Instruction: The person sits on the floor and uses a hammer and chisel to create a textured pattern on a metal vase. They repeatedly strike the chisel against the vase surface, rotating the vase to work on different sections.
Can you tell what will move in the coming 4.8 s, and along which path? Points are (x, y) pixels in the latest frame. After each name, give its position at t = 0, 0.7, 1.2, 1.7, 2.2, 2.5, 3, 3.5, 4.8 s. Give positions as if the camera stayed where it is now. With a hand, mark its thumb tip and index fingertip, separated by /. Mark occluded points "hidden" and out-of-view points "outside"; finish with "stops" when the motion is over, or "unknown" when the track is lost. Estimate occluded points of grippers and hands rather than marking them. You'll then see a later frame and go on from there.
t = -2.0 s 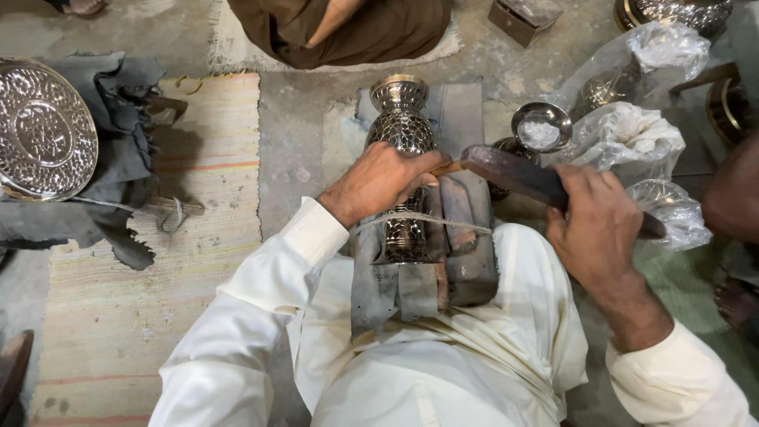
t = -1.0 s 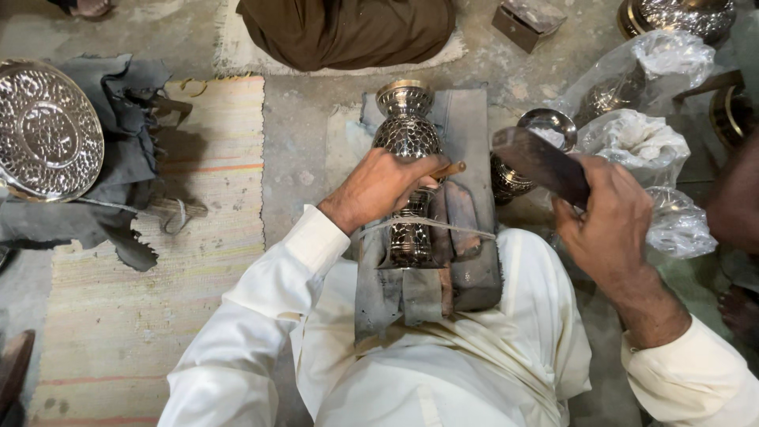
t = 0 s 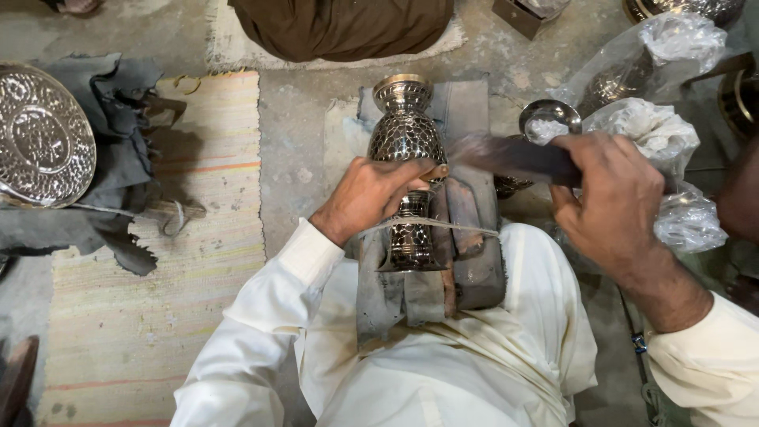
dark wooden mallet stick: (562, 165) (553, 147) (567, 145) (549, 133) (533, 125) (540, 123) (528, 110) (520, 104) (479, 96)
small wooden-handled chisel: (432, 174) (422, 170) (411, 170) (404, 170) (400, 170) (392, 173) hidden hidden hidden
left hand: (405, 183)/(428, 162) (397, 179)/(418, 159) (400, 179)/(412, 161) (389, 178)/(402, 162) (387, 178)/(394, 158) (381, 176)/(392, 156) (374, 178)/(384, 174) (374, 178)/(378, 174) (371, 180)/(376, 175)
right hand: (560, 182)/(564, 141) (555, 173)/(547, 129) (545, 163)/(533, 120) (538, 149)/(526, 107) (533, 133)/(513, 106) (533, 140)/(507, 99) (511, 126)/(488, 88) (501, 107)/(485, 94) (456, 98)/(438, 87)

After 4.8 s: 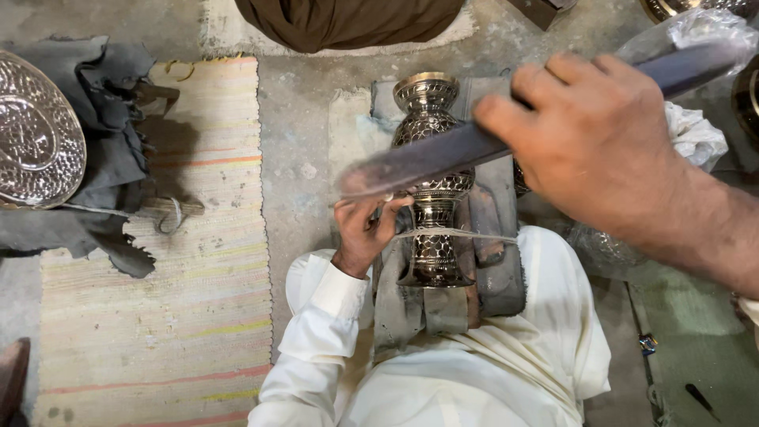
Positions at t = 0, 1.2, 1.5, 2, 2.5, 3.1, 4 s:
dark wooden mallet stick: (540, 125) (529, 126) (537, 194) (490, 250) (525, 254) (547, 241) (583, 230)
small wooden-handled chisel: hidden (356, 194) (359, 210) (414, 248) (444, 179) (496, 192) (495, 188)
left hand: (393, 195)/(400, 191) (371, 190)/(363, 182) (372, 215)/(363, 198) (425, 259)/(420, 236) (446, 199)/(451, 162) (476, 192)/(506, 176) (474, 195)/(506, 174)
right hand: (511, 125)/(492, 113) (515, 145)/(512, 111) (513, 232)/(518, 200) (469, 290)/(479, 252) (509, 267)/(503, 251) (526, 259)/(540, 241) (562, 240)/(595, 222)

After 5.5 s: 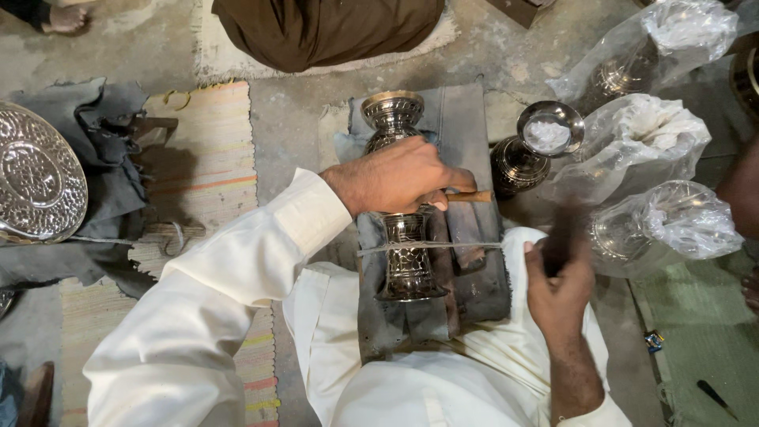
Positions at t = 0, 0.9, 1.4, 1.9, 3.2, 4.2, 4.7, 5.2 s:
dark wooden mallet stick: (562, 243) (515, 250) (558, 220) (538, 225) (556, 218) (536, 222) (534, 223) (522, 251)
small wooden-handled chisel: (454, 197) (454, 184) (460, 187) (458, 186) (459, 182) (459, 180) (455, 179) (396, 148)
left hand: (446, 210)/(468, 188) (446, 199)/(465, 174) (452, 201)/(469, 175) (450, 202)/(471, 173) (450, 198)/(472, 169) (451, 198)/(467, 171) (447, 195)/(468, 169) (402, 167)/(405, 136)
right hand: (527, 244)/(554, 228) (494, 266)/(499, 245) (529, 237)/(556, 216) (525, 245)/(544, 219) (533, 231)/(557, 210) (524, 242)/(541, 225) (523, 244)/(539, 221) (506, 249)/(501, 239)

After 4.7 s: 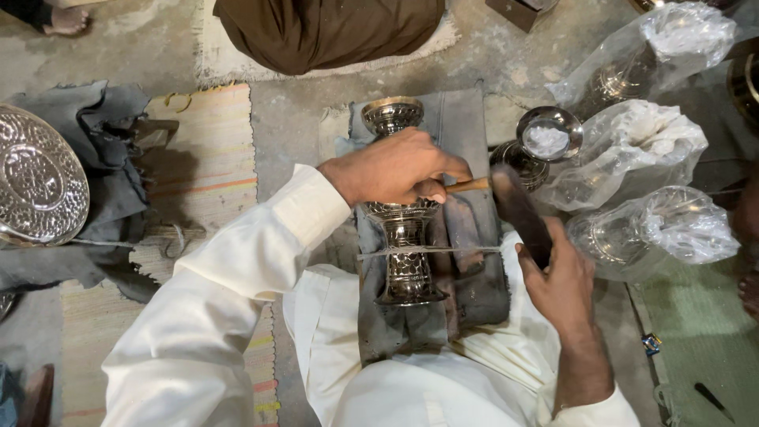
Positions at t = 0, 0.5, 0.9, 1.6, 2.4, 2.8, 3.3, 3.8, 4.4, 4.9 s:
dark wooden mallet stick: (530, 229) (519, 256) (506, 255) (540, 212) (536, 207) (543, 192) (548, 197) (553, 196) (557, 193) (550, 198)
small wooden-handled chisel: (452, 187) (395, 158) (446, 180) (449, 185) (413, 197) (414, 202) stops
left hand: (444, 203)/(465, 178) (401, 176)/(404, 146) (445, 197)/(456, 162) (444, 196)/(459, 169) (404, 211)/(410, 184) (406, 213)/(411, 189) (393, 214)/(415, 191) stops
right hand: (519, 250)/(535, 227) (503, 254)/(499, 244) (489, 274)/(490, 252) (531, 232)/(548, 200) (513, 217)/(542, 200) (552, 201)/(552, 174) (550, 203)/(544, 176) (559, 209)/(548, 177) (554, 210)/(564, 178) (553, 216)/(564, 185)

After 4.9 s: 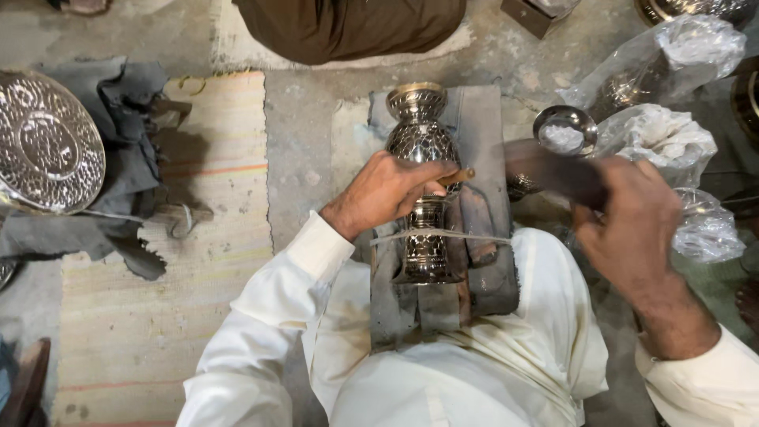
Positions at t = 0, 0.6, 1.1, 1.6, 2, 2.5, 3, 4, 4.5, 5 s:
dark wooden mallet stick: (575, 180) (534, 203) (564, 205) (558, 205) (566, 209) (548, 203) (569, 170) (593, 169) (569, 110) (561, 88)
small wooden-handled chisel: (448, 179) (439, 168) (454, 183) (454, 181) (454, 181) (426, 175) (433, 178) (399, 169) (391, 178) (390, 174)
left hand: (423, 186)/(451, 163) (439, 183)/(451, 154) (449, 194)/(462, 173) (448, 191)/(464, 170) (449, 190)/(467, 165) (422, 188)/(428, 160) (413, 186)/(428, 166) (400, 178)/(406, 155) (401, 182)/(388, 160) (398, 183)/(389, 161)
right hand: (577, 198)/(591, 167) (518, 232)/(523, 209) (559, 225)/(574, 184) (561, 225)/(570, 191) (565, 229)/(571, 193) (535, 223)/(553, 199) (568, 185)/(562, 143) (567, 190)/(558, 149) (518, 117)/(503, 104) (501, 98)/(486, 86)

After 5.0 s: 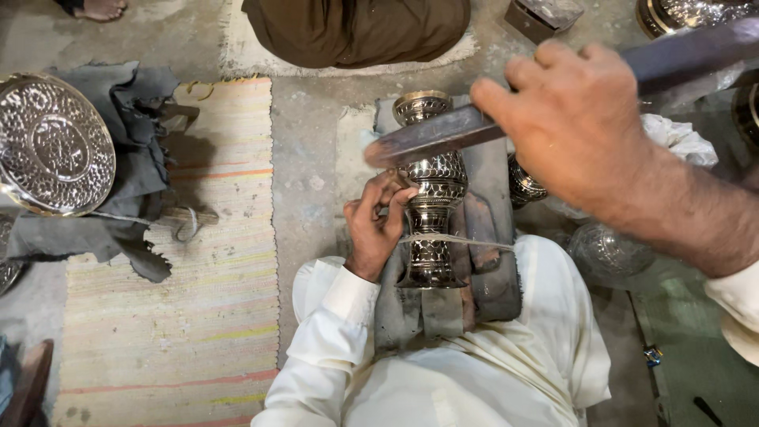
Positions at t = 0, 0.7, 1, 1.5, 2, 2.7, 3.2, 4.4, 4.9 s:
dark wooden mallet stick: (563, 98) (559, 102) (525, 112) (531, 148) (489, 271) (474, 259) (531, 270) (509, 287) (498, 267)
small wooden-handled chisel: (396, 179) (397, 183) (398, 182) (380, 192) (402, 246) (421, 260) (393, 214) hidden hidden
left hand: (404, 189)/(396, 167) (403, 189)/(400, 170) (401, 189)/(401, 172) (381, 191)/(377, 196) (405, 250)/(402, 234) (426, 266)/(427, 250) (400, 227)/(396, 203) unknown
right hand: (506, 107)/(493, 96) (522, 116)/(502, 103) (522, 135)/(506, 95) (531, 169)/(534, 132) (466, 289)/(475, 268) (458, 291)/(458, 266) (526, 261)/(512, 257) (491, 281)/(494, 286) (485, 286)/(484, 282)

